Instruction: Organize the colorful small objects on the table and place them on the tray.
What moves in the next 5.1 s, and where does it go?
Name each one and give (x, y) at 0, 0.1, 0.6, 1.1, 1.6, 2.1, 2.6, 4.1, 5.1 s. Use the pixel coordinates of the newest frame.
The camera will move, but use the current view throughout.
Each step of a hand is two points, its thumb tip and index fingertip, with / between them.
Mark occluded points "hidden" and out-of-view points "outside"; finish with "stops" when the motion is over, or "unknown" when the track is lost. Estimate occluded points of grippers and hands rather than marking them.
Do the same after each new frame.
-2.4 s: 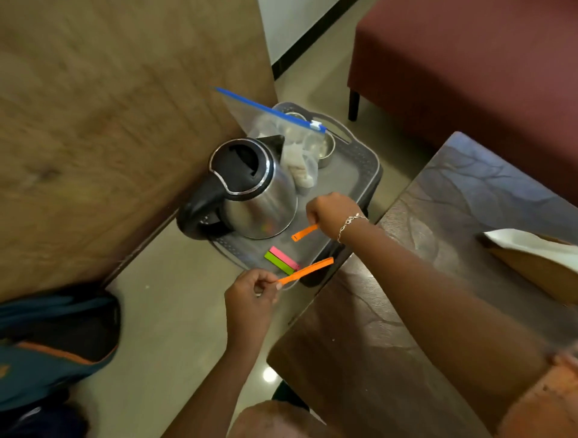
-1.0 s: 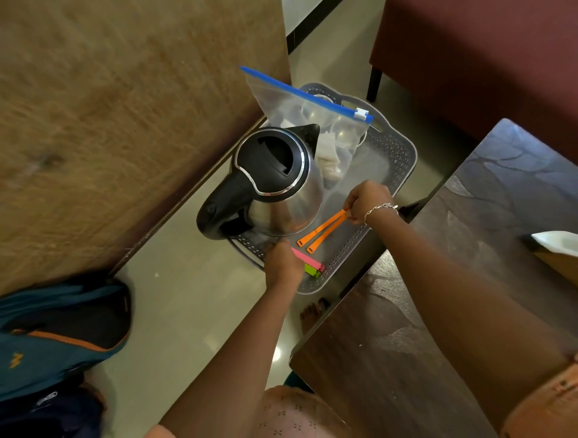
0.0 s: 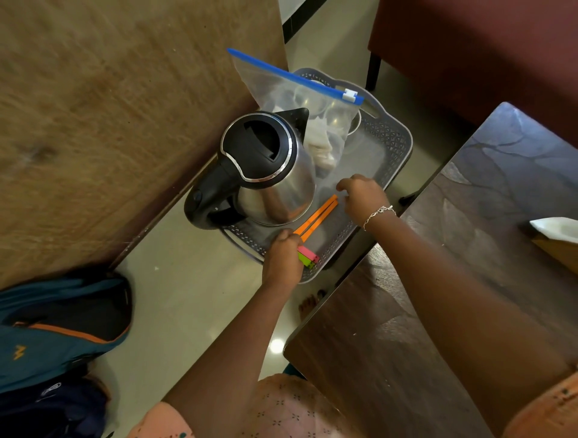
white battery: hidden hidden hidden hidden outside outside outside (329, 226) (309, 237)
white battery: hidden hidden hidden hidden outside outside outside (348, 224) (318, 242)
left hand: (289, 257)/(300, 242) (288, 257)/(297, 243) (290, 254)/(298, 235) (305, 257)/(309, 232) (477, 333)/(475, 282) outside outside (328, 228)/(322, 229) (292, 240)/(299, 226)
right hand: (349, 194)/(339, 184) (355, 201)/(339, 188) (360, 210)/(345, 198) (367, 223)/(359, 198) (492, 324)/(526, 289) outside outside (354, 212)/(349, 203) (355, 213)/(340, 204)

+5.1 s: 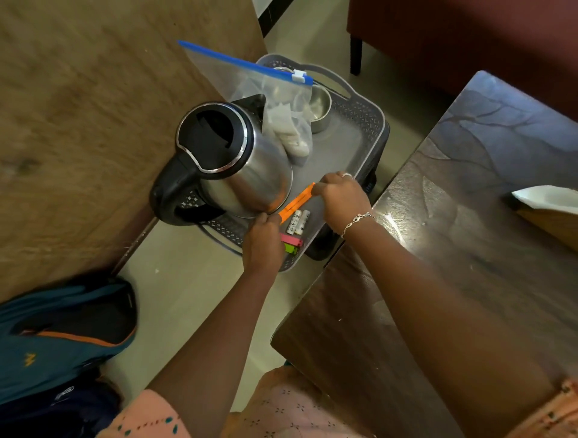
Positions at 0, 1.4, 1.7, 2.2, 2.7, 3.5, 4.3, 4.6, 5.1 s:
left hand: (273, 231)/(279, 216) (266, 243)/(269, 219) (268, 241)/(269, 218) (282, 250)/(272, 217) (281, 238)/(271, 218) (276, 256)/(271, 241) (343, 263)/(341, 240) (503, 354)/(514, 311) outside
right hand: (331, 198)/(318, 190) (310, 213)/(302, 210) (312, 203)/(304, 197) (313, 197)/(304, 190) (309, 192)/(309, 188) (403, 245)/(392, 211) (456, 291)/(460, 253) (529, 349)/(559, 317) outside

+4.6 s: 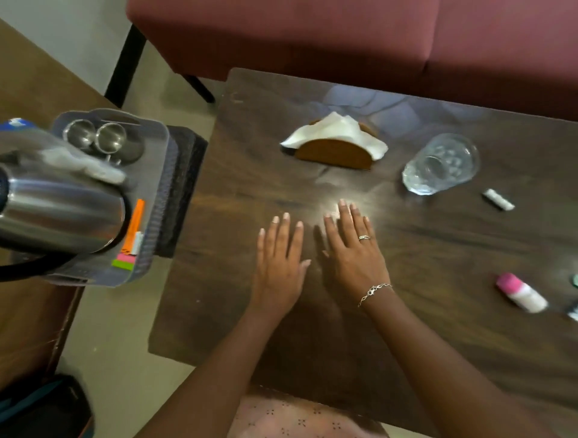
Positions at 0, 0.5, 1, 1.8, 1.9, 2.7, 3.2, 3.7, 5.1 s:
white battery: (499, 200) (499, 200) (433, 211) (313, 231) (251, 217) (178, 218) (145, 219) stops
white battery: (573, 312) (573, 312) (566, 305) (369, 244) (305, 228) (156, 210) (154, 220) stops
left hand: (310, 264)/(299, 228) (481, 256)/(481, 230) (504, 205)/(509, 199) (299, 233)/(305, 218) (246, 222)/(249, 205) (141, 208)/(150, 207) (131, 238)/(136, 224) (134, 244)/(134, 227) (292, 256)/(273, 214)
right hand: (333, 252)/(336, 218) (538, 276)/(547, 246) (575, 303)/outside (356, 243)/(367, 228) (301, 230)/(306, 214) (142, 192)/(144, 188) (152, 193)/(145, 203) (152, 205)/(151, 210) (306, 241)/(306, 205)

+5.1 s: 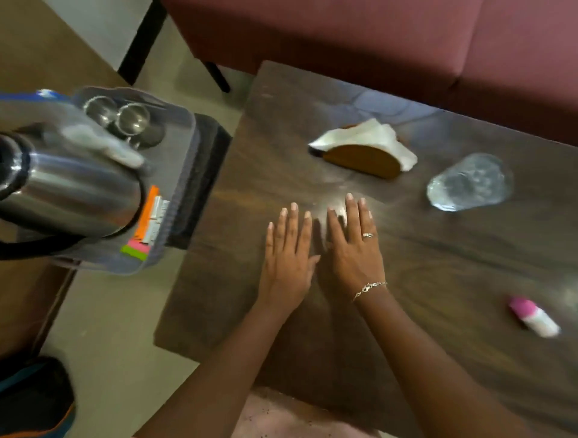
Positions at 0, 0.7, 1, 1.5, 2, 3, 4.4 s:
small white bottle with pink cap: (535, 317) (535, 317) (543, 322) (525, 304) (298, 217) (160, 182) (146, 181)
green measuring scoop: outside outside outside (557, 316) (390, 242) (205, 158) (156, 154)
left hand: (317, 261)/(302, 216) (519, 301)/(539, 272) (530, 308)/(543, 295) (506, 302)/(511, 285) (284, 229)/(287, 203) (148, 188)/(155, 160) (130, 234)/(133, 215)
right hand: (331, 246)/(336, 210) outside outside outside (409, 250)/(403, 248) (189, 159)/(188, 156) (191, 159)/(177, 139)

